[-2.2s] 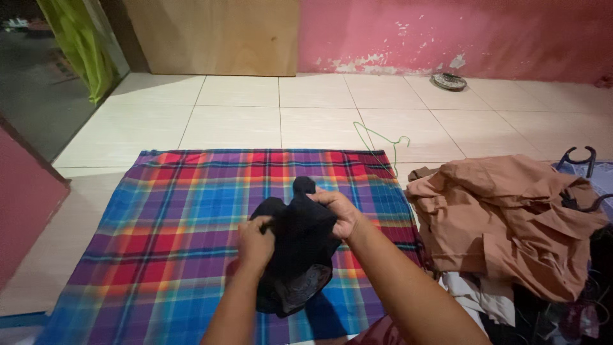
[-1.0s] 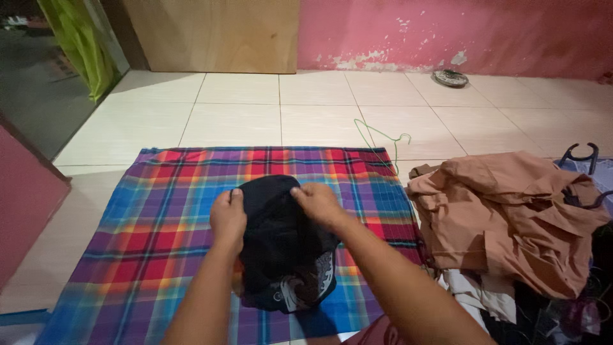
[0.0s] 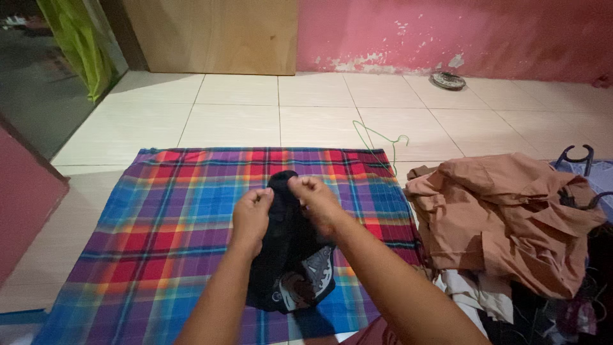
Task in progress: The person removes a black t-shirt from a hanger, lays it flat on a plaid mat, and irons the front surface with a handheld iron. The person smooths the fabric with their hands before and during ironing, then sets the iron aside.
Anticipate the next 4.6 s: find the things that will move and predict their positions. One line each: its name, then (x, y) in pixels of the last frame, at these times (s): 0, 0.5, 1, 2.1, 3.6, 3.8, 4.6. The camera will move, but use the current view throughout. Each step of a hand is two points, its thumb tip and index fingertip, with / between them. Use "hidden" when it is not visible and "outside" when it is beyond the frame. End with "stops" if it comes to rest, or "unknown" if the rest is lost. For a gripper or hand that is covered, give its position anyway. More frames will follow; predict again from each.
black t-shirt with dragon print: (289, 244) (287, 245) (286, 246) (257, 237) (258, 228) (261, 227) (265, 232)
left hand: (271, 191)/(274, 196) (248, 190)/(252, 191) (267, 189)/(276, 193) (201, 187)/(184, 173) (250, 176)/(254, 172) (252, 169)/(253, 163) (267, 175)/(266, 172)
right hand: (290, 184)/(294, 188) (301, 202)/(311, 196) (296, 196)/(291, 188) (320, 202)/(321, 199) (278, 259)/(285, 235) (271, 251)/(277, 242) (280, 207)/(283, 201)

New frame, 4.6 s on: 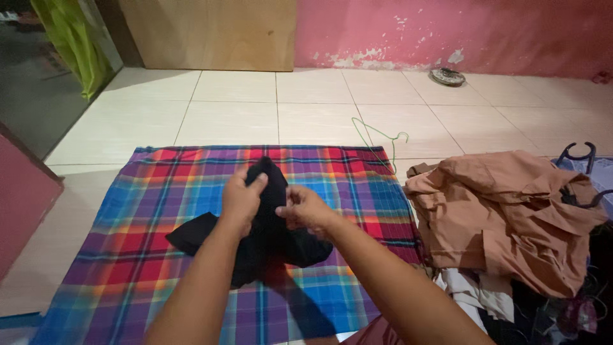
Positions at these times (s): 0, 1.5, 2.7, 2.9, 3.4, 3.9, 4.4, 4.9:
black t-shirt with dragon print: (263, 235) (253, 200) (275, 236) (271, 232) (230, 228) (235, 222) (225, 179) (241, 170)
left hand: (265, 176)/(264, 173) (151, 157)/(147, 146) (285, 205)/(271, 176) (268, 186)/(262, 179) (165, 170)/(157, 177) (129, 200)/(122, 218) outside/(25, 158) (105, 106)/(129, 113)
right hand: (278, 209)/(282, 202) (397, 124)/(399, 112) (281, 183)/(285, 179) (293, 184)/(293, 178) (321, 261)/(328, 248) (393, 149)/(391, 150) (503, 77)/(492, 84) (392, 59)/(372, 55)

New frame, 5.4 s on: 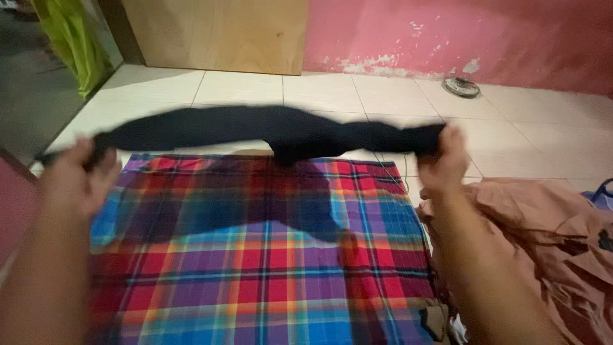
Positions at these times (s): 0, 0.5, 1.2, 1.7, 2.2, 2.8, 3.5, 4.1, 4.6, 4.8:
black t-shirt with dragon print: (254, 129) (242, 213) (233, 214) (233, 215) (231, 220) (238, 219) (237, 223) (233, 220) (235, 222) (231, 215)
left hand: (80, 137)/(89, 137) (218, 255)/(213, 250) (323, 245)/(321, 237) (332, 290)/(330, 282) (252, 277)/(245, 267) (145, 293)/(129, 301) (96, 308)/(91, 300) (183, 290)/(177, 280) (142, 298)/(128, 315) (126, 270)/(126, 274)
right hand: (453, 125)/(446, 124) (354, 273)/(356, 268) (357, 247)/(362, 239) (379, 272)/(366, 259) (322, 276)/(326, 252) (283, 281)/(279, 257) (298, 275)/(292, 262) (311, 268)/(316, 251) (350, 250)/(351, 254) (354, 214)/(351, 216)

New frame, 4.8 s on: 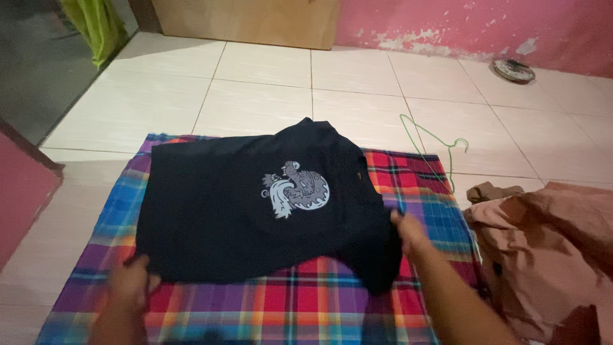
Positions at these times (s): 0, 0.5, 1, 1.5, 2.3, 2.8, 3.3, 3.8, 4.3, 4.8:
black t-shirt with dragon print: (257, 206) (273, 191) (266, 228) (257, 222) (262, 224) stops
blue and white iron: outside outside outside outside outside outside outside outside outside (154, 231)
left hand: (146, 260)/(146, 264) (117, 219)/(100, 220) (166, 302)/(151, 292) (276, 270)/(269, 245) (264, 291)/(238, 269) (192, 293)/(165, 271) outside outside outside (110, 250)/(81, 237)
right hand: (392, 212)/(387, 213) (435, 194)/(441, 192) (397, 286)/(403, 286) (386, 242)/(398, 232) (343, 272)/(355, 247) (250, 280)/(257, 244) outside/(108, 307) outside outside/(98, 320) (212, 292)/(215, 256)

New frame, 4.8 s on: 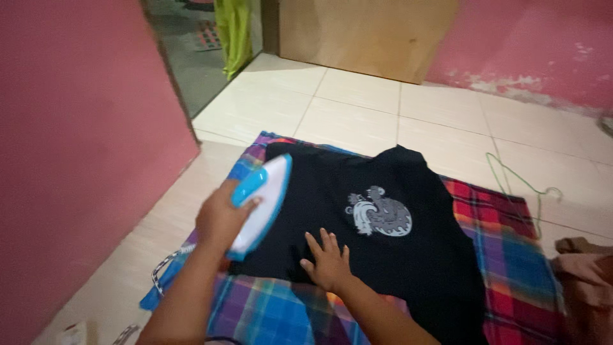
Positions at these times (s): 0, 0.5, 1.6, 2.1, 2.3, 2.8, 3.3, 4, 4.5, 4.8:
blue and white iron: (257, 204) (299, 252) (319, 256) (321, 250) (327, 253) (332, 251) (332, 252) (341, 261) (349, 261) (353, 251)
left hand: (261, 200)/(243, 187) (321, 251)/(317, 235) (348, 257)/(324, 249) (350, 251)/(327, 245) (356, 256)/(336, 247) (361, 256)/(339, 245) (361, 256)/(340, 248) (371, 270)/(349, 254) (378, 271)/(355, 255) (386, 250)/(359, 242)
right hand: (302, 262)/(308, 234) (362, 275)/(370, 253) (386, 269)/(394, 250) (422, 241)/(434, 229) (429, 239)/(439, 232) (444, 237)/(449, 240) (408, 249)/(427, 233) (410, 304)/(433, 276) stops

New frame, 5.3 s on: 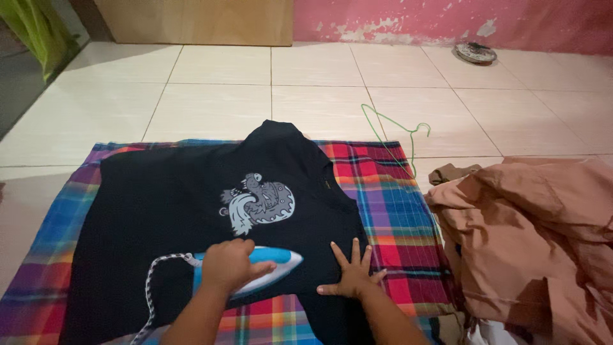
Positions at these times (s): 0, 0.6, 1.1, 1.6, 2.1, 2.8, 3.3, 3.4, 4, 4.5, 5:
blue and white iron: (245, 270) (248, 263) (259, 261) (265, 266) (280, 248) (277, 264) (288, 236) (290, 238) (295, 258) (312, 253) (319, 251)
left hand: (274, 269)/(247, 264) (271, 258)/(248, 255) (283, 252)/(258, 253) (291, 261)/(266, 259) (307, 239)/(281, 237) (302, 260)/(277, 256) (315, 224)/(290, 222) (315, 229)/(290, 229) (322, 255)/(297, 247) (339, 250)/(315, 243) (348, 245)/(323, 238)
right hand: (316, 295)/(333, 245) (319, 289)/(342, 242) (321, 290)/(347, 245) (322, 291)/(347, 242) (322, 291)/(346, 243) (323, 292)/(349, 243) (323, 292)/(349, 243) (324, 292)/(349, 243) (339, 288)/(367, 243) (339, 288)/(377, 243) (339, 291)/(378, 242)

